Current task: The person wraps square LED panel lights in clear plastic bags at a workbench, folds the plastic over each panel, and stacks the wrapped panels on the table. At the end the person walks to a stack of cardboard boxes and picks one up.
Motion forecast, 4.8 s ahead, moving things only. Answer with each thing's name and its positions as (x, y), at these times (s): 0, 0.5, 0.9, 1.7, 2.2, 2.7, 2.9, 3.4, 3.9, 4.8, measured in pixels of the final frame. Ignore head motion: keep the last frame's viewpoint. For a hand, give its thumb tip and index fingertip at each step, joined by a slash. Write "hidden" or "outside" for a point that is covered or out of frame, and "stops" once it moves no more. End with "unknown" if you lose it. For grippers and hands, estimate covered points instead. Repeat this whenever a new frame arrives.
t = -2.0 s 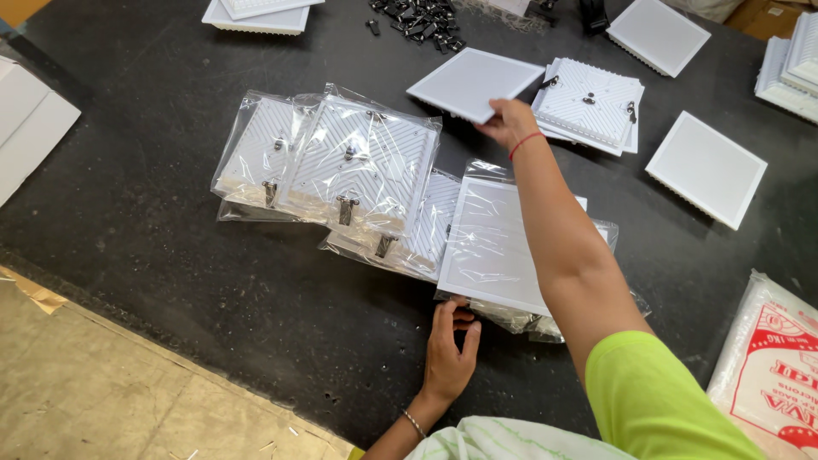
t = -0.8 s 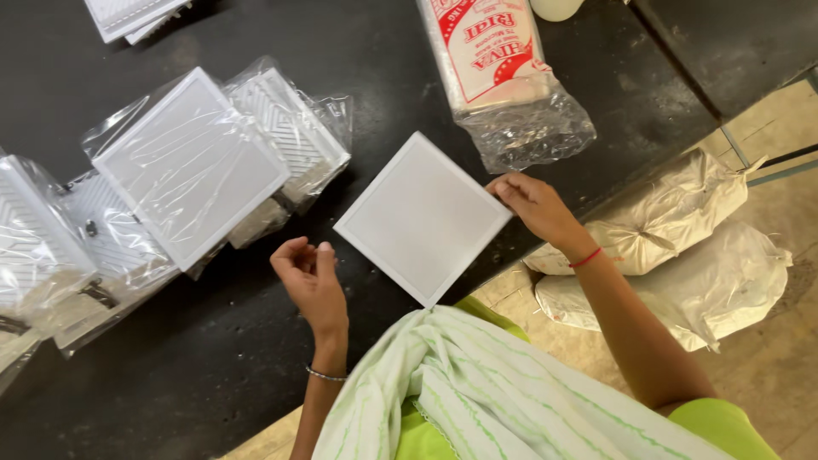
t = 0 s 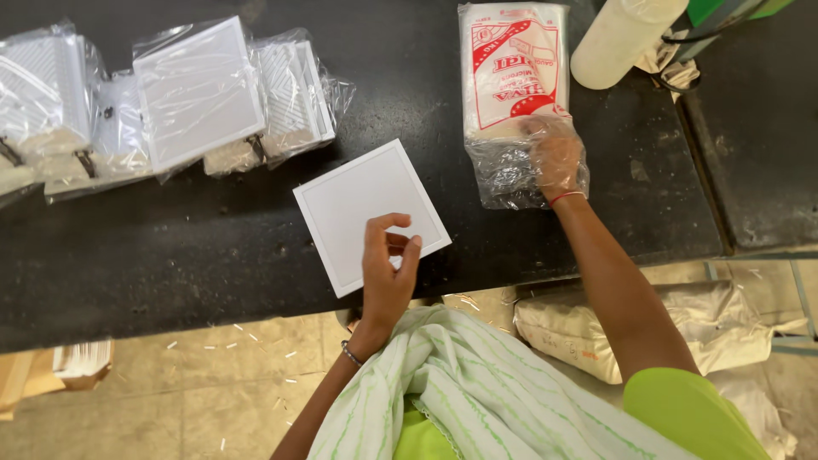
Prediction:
clear plastic bag: hidden hidden hidden hidden (552, 187) (588, 212) (508, 213) (273, 292) (59, 374) outside
left hand: (417, 239)/(407, 224) (524, 235)/(528, 196) (511, 192)/(512, 147) (517, 198)/(509, 155) (522, 199)/(536, 159) (524, 233)/(507, 226) (433, 229)/(424, 225) (189, 313)/(190, 310) (36, 415)/outside (55, 451)/outside
right hand: (531, 137)/(523, 126) (525, 153)/(543, 129) (533, 140)/(528, 129) (527, 152)/(532, 145) (551, 206)/(548, 201) (666, 153)/(656, 161) (585, 140)/(588, 151) (311, 170)/(319, 168) (148, 356)/(145, 364) (23, 419)/(0, 431)

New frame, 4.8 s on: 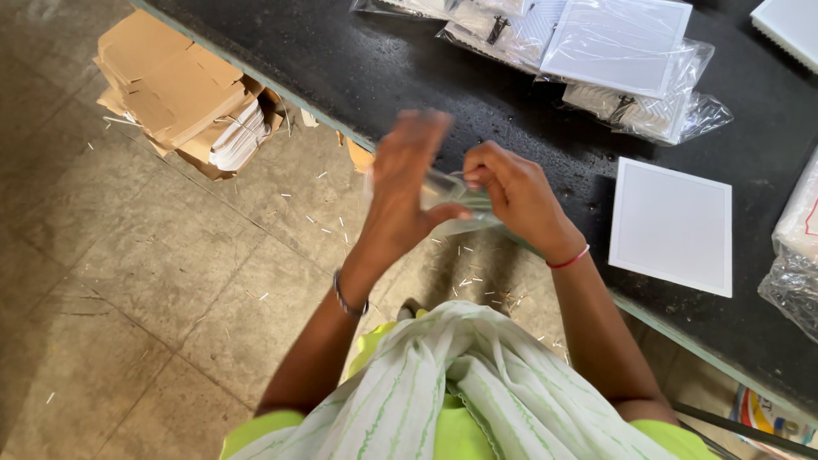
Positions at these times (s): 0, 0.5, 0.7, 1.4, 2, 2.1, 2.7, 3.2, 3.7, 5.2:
white square LED panel light: (671, 227) (671, 227) (671, 227) (671, 227) (671, 227) (671, 227) (676, 225) (745, 186) (652, 234) (628, 255)
clear plastic bag: (454, 204) (451, 209) (457, 203) (429, 202) (540, 70) (523, 91) (556, 137) (563, 155) (592, 180) (547, 188)
left hand: (461, 209)/(438, 133) (436, 160)/(431, 153) (439, 148)/(435, 149) (378, 127)/(360, 163) (439, 166)/(484, 132) (445, 191)/(498, 128) (537, 195)/(569, 159) (556, 220)/(591, 169) (595, 275)/(637, 212) (674, 197)/(661, 191)
right hand: (481, 171)/(473, 167) (502, 172)/(508, 165) (507, 156)/(511, 156) (525, 204)/(521, 198) (663, 34)/outside (647, 80)/(660, 44) (649, 281)/(664, 238) outside (738, 218)/(724, 216) (719, 257)/(708, 253)

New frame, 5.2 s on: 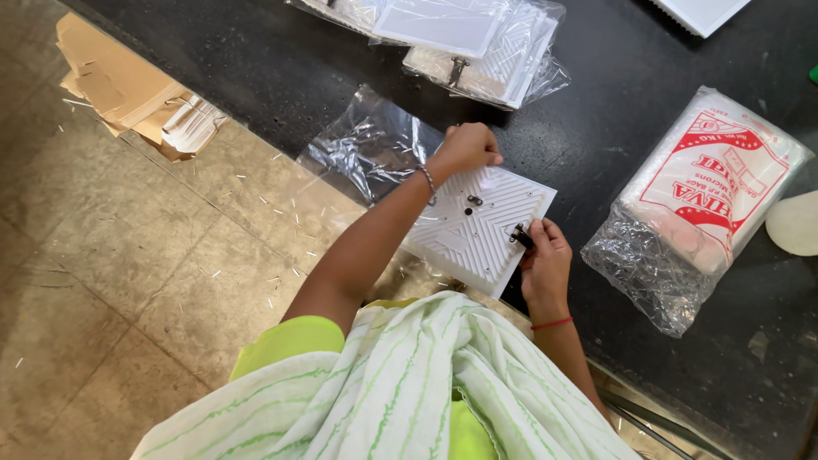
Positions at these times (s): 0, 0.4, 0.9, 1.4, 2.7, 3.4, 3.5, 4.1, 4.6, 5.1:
white square LED panel light: (479, 224) (481, 214) (494, 201) (457, 183) (418, 148) (388, 138) (387, 138) (393, 152) (397, 147) (392, 136)
clear plastic bag: (381, 153) (421, 151) (462, 170) (452, 175) (421, 117) (389, 116) (389, 116) (397, 135) (401, 132) (394, 120)
left hand: (505, 162)/(498, 157) (541, 150)/(541, 151) (481, 198)/(448, 156) (424, 261)/(425, 261) (379, 99)/(379, 94) (372, 51)/(377, 38) (384, 52)/(385, 41) (400, 103)/(413, 73) (403, 103)/(410, 96) (420, 69)/(449, 39)
right hand: (536, 221)/(529, 217) (532, 227)/(525, 218) (533, 238)/(532, 218) (496, 215)/(499, 196) (587, 105)/(579, 100) (416, 112)/(417, 104) (412, 111)/(416, 108) (434, 112)/(428, 94) (425, 97)/(422, 98) (438, 126)/(432, 103)

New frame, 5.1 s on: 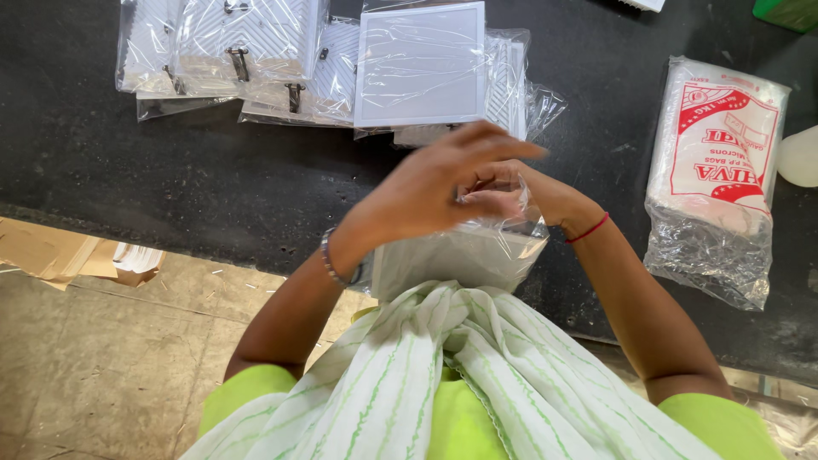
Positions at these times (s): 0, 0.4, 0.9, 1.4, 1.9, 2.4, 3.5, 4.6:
white square LED panel light: (456, 256) (460, 253) (449, 252) (438, 249) (393, 164) (400, 50) hidden hidden
clear plastic bag: (459, 245) (460, 245) (448, 245) (437, 241) (397, 163) (400, 50) hidden hidden
left hand: (501, 210)/(514, 164) (477, 210)/(483, 202) (453, 213)/(458, 196) (426, 217)/(435, 205) (251, 183)/(246, 164) (218, 241)/(222, 230) outside outside
right hand: (492, 222)/(470, 197) (485, 199)/(463, 190) (462, 192)/(449, 193) (455, 214)/(446, 206) (454, 193)/(458, 154) (412, 104)/(395, 94) (173, 377)/(165, 373) outside

